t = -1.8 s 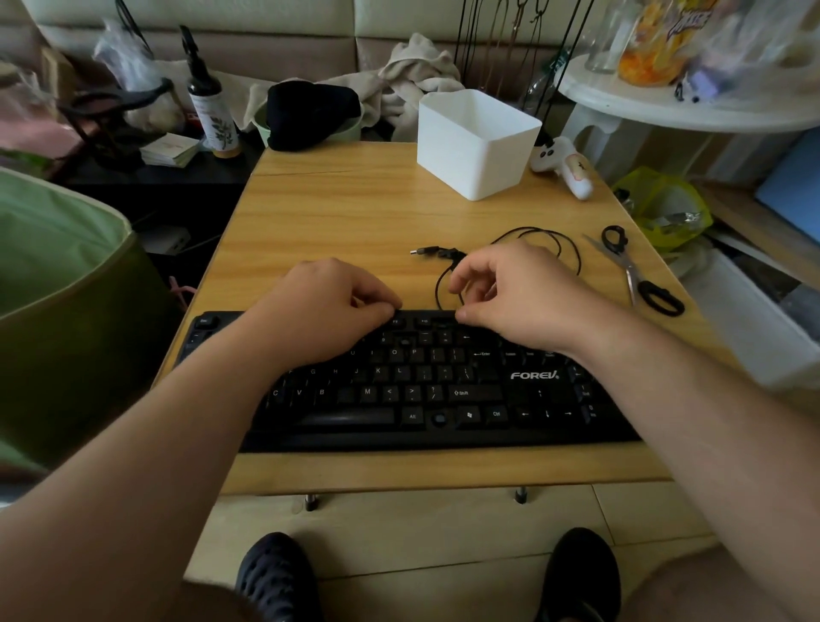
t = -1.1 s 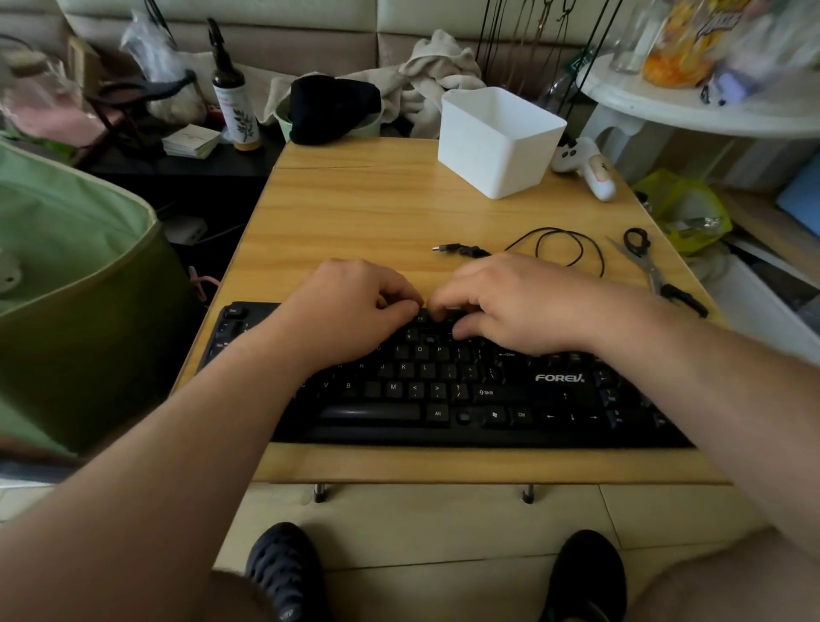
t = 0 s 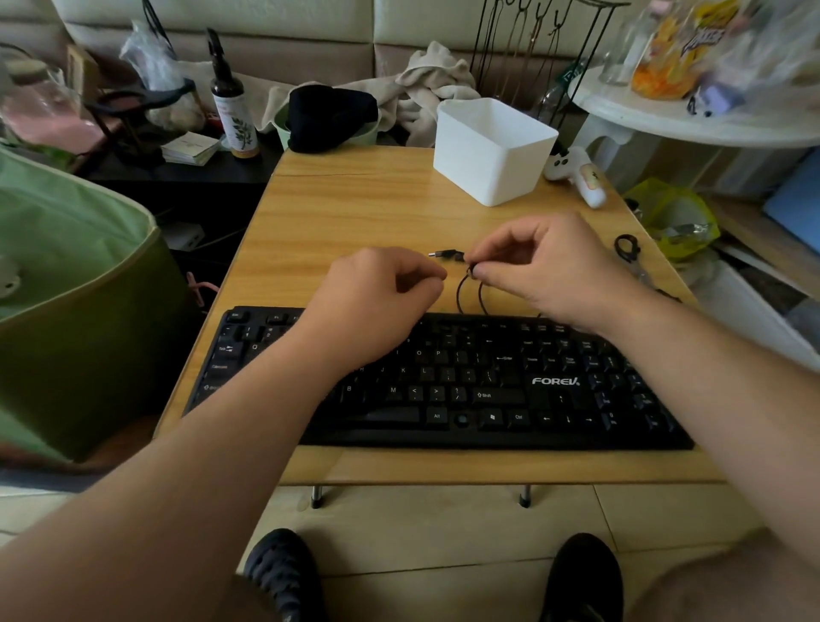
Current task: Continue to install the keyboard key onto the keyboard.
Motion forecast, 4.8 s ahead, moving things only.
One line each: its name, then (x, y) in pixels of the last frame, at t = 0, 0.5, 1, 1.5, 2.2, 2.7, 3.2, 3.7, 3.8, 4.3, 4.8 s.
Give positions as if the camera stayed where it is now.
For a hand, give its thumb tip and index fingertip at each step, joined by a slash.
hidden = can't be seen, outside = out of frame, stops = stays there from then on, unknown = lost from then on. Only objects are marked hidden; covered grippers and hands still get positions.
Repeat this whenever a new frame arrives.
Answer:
small black keycap: (471, 269) (477, 267) (471, 321) (462, 323) hidden hidden hidden hidden hidden hidden hidden
left hand: (437, 279)/(447, 273) (472, 262)/(481, 280) (437, 295)/(447, 294) (449, 311)/(460, 309) (397, 288)/(427, 285) (381, 306)/(388, 305) (380, 305)/(389, 305) (367, 304)/(388, 300) stops
right hand: (472, 273)/(469, 261) (476, 282)/(474, 255) (470, 327)/(461, 324) (479, 327)/(466, 333) (490, 319)/(458, 320) (416, 327)/(403, 322) (414, 330)/(410, 321) (413, 325)/(416, 323) (413, 324)/(416, 321) (416, 342)/(406, 325) (410, 318)/(406, 311)

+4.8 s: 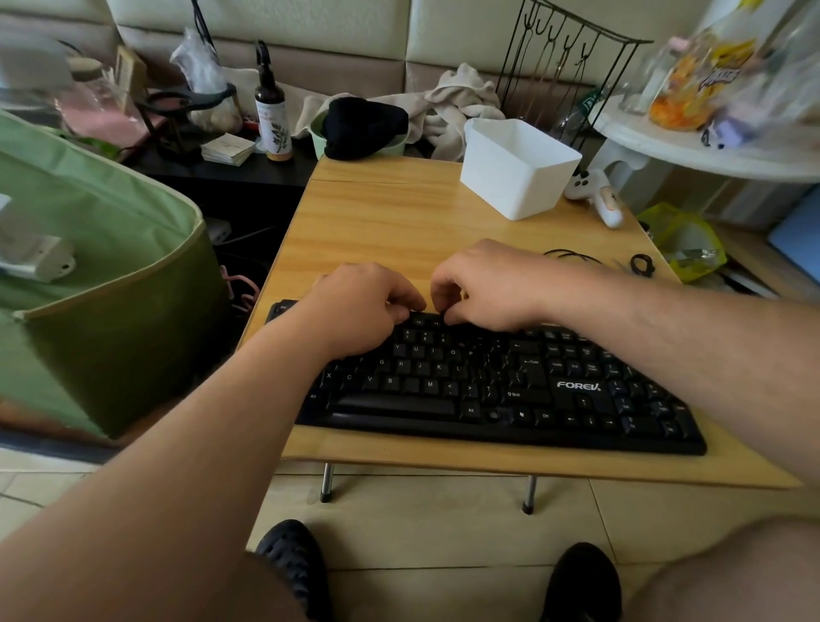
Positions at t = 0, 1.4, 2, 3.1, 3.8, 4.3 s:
left hand: (403, 305)/(426, 300) (456, 295)/(460, 302) (479, 307)/(465, 311) (406, 303)/(420, 302) stops
right hand: (444, 318)/(440, 311) (479, 336)/(485, 325) (475, 336)/(479, 326) (440, 327)/(416, 319) (440, 328)/(424, 323) (444, 328)/(420, 331)

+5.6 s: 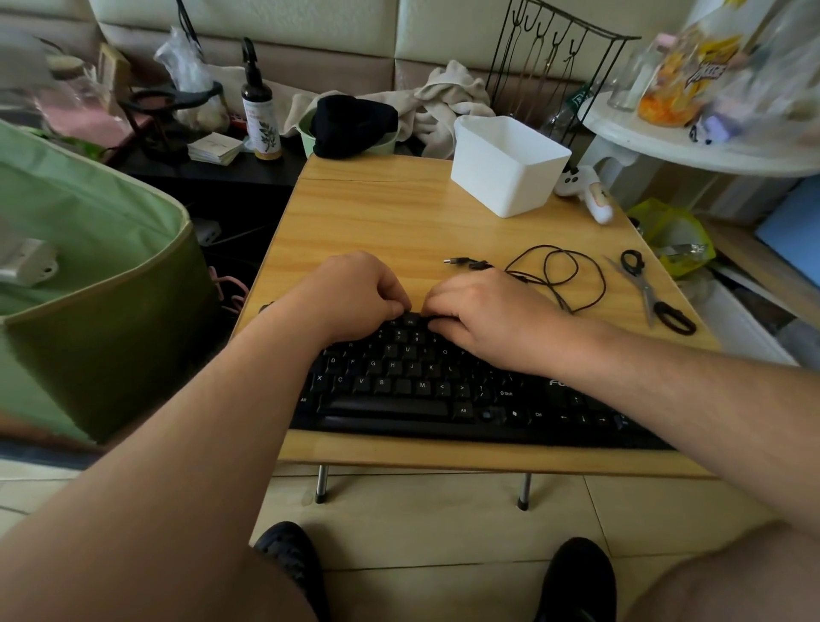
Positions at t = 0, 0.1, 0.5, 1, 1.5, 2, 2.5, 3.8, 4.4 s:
small black keycap: (424, 315) (428, 307) (453, 268) (453, 282) (444, 322) hidden hidden hidden hidden
small black keycap: hidden hidden hidden hidden hidden hidden (523, 279) (539, 258) (544, 254)
left hand: (397, 304)/(410, 306) (402, 297)/(410, 296) (444, 264)/(442, 282) (450, 280)/(440, 299) (423, 301)/(422, 307) (446, 317)/(435, 313) (429, 302)/(448, 299) (537, 267)/(551, 245) (530, 259)/(534, 254)
right hand: (426, 322)/(429, 323) (432, 309)/(429, 307) (452, 280)/(449, 260) (455, 290)/(450, 281) (439, 328)/(446, 324) (445, 330)/(450, 327) (535, 256)/(528, 252) (539, 257)/(527, 251) (544, 248)/(546, 244)

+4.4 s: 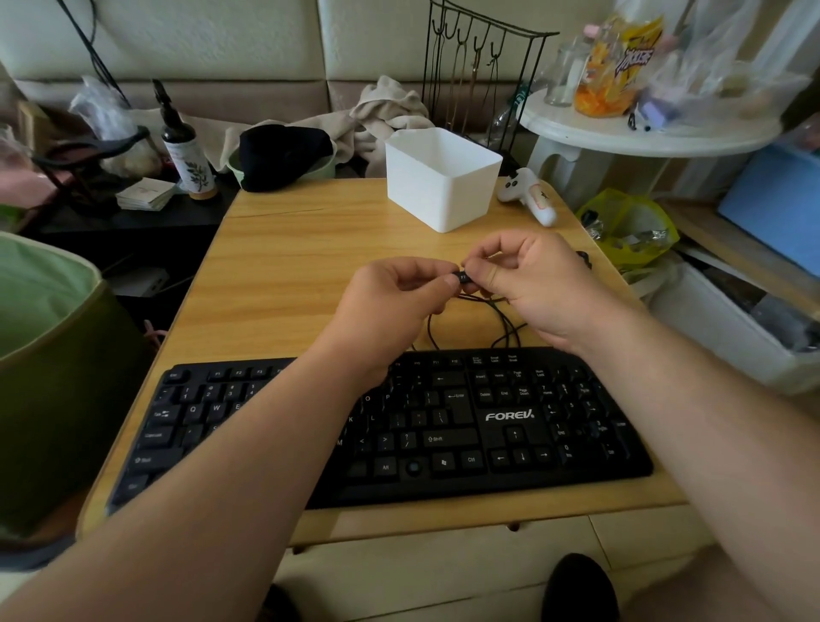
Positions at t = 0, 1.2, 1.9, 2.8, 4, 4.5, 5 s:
small black keycap: (463, 277) (344, 365) (344, 365) hidden hidden hidden hidden
black keycap with menu symbol: hidden hidden hidden (409, 289) (384, 277) (404, 271) (416, 313)
left hand: (451, 283)/(454, 277) (345, 351)/(337, 354) (347, 361)/(338, 358) (391, 300)/(416, 267) (397, 289)/(396, 263) (394, 295)/(399, 261) (406, 331)/(411, 297)
right hand: (465, 269)/(464, 265) (344, 370)/(354, 365) (347, 366)/(351, 362) (429, 284)/(417, 280) (381, 289)/(393, 258) (418, 278)/(416, 257) (427, 321)/(420, 300)

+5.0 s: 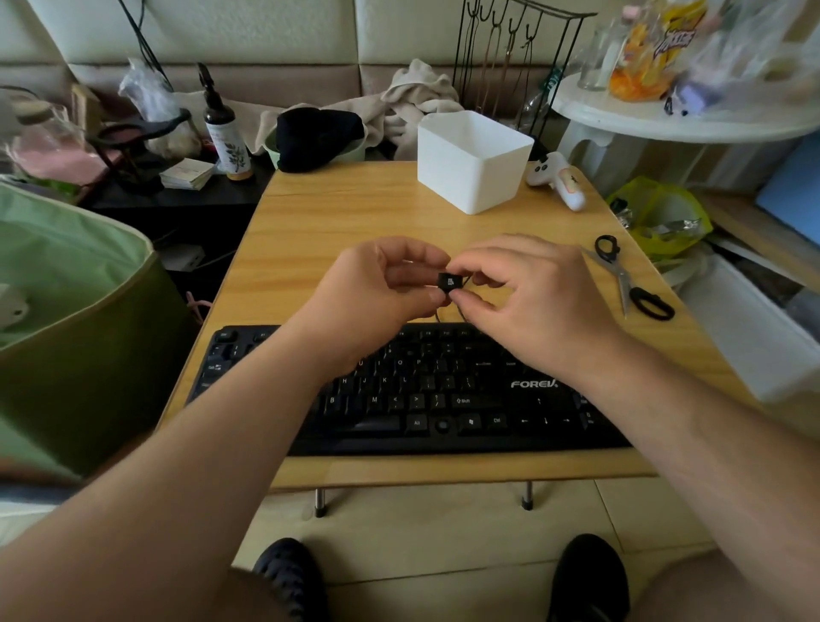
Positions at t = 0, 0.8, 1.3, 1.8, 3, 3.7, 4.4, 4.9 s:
black keycap with menu symbol: (450, 282) (439, 416) (445, 413) (441, 408) (442, 416) stops
left hand: (439, 301)/(444, 268) (423, 394)/(439, 362) (446, 400)/(455, 365) (440, 397)/(443, 354) (437, 411)/(438, 355) (436, 412)/(441, 356) (399, 326)/(423, 321) (421, 285)/(457, 254)
right hand: (459, 291)/(453, 270) (447, 428)/(449, 434) (452, 437)/(454, 434) (451, 424)/(449, 424) (451, 426)/(444, 424) (448, 426)/(441, 424) (478, 410)/(443, 416) (493, 310)/(462, 306)

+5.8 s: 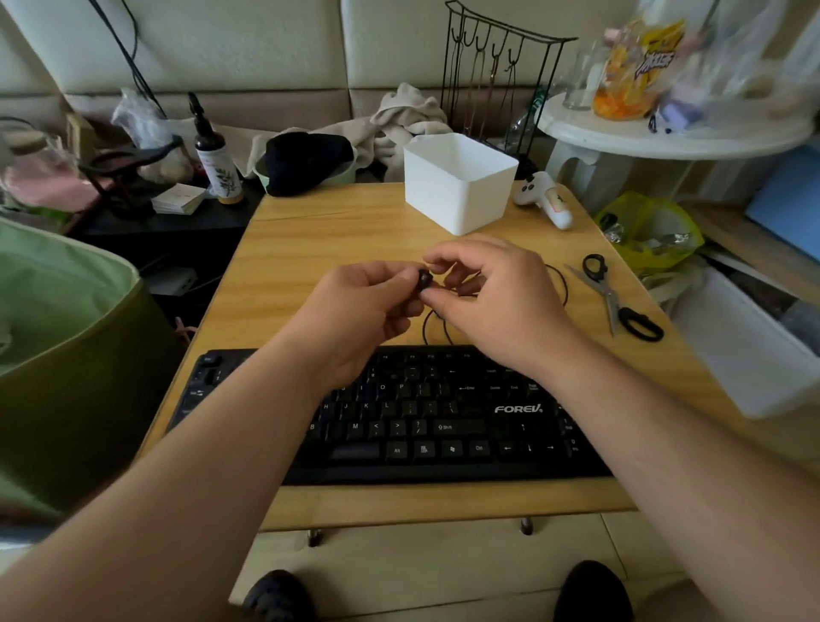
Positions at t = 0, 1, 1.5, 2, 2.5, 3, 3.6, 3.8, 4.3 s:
small black keycap: (423, 278) (440, 307) (427, 348) (394, 368) (397, 371) (399, 362) (397, 366) (394, 369) (397, 315)
left hand: (415, 277)/(429, 279) (429, 311)/(432, 311) (348, 333)/(355, 328) (365, 338)/(373, 331) (395, 364)/(384, 355) (393, 367)/(386, 357) (353, 334)/(372, 328) (324, 310)/(348, 300) (378, 321)/(382, 311)
right hand: (426, 294)/(421, 262) (443, 319)/(436, 295) (426, 351)/(423, 343) (384, 375)/(392, 366) (396, 377)/(392, 373) (410, 355)/(396, 355) (389, 374)/(390, 362) (381, 379)/(391, 367) (401, 310)/(381, 299)

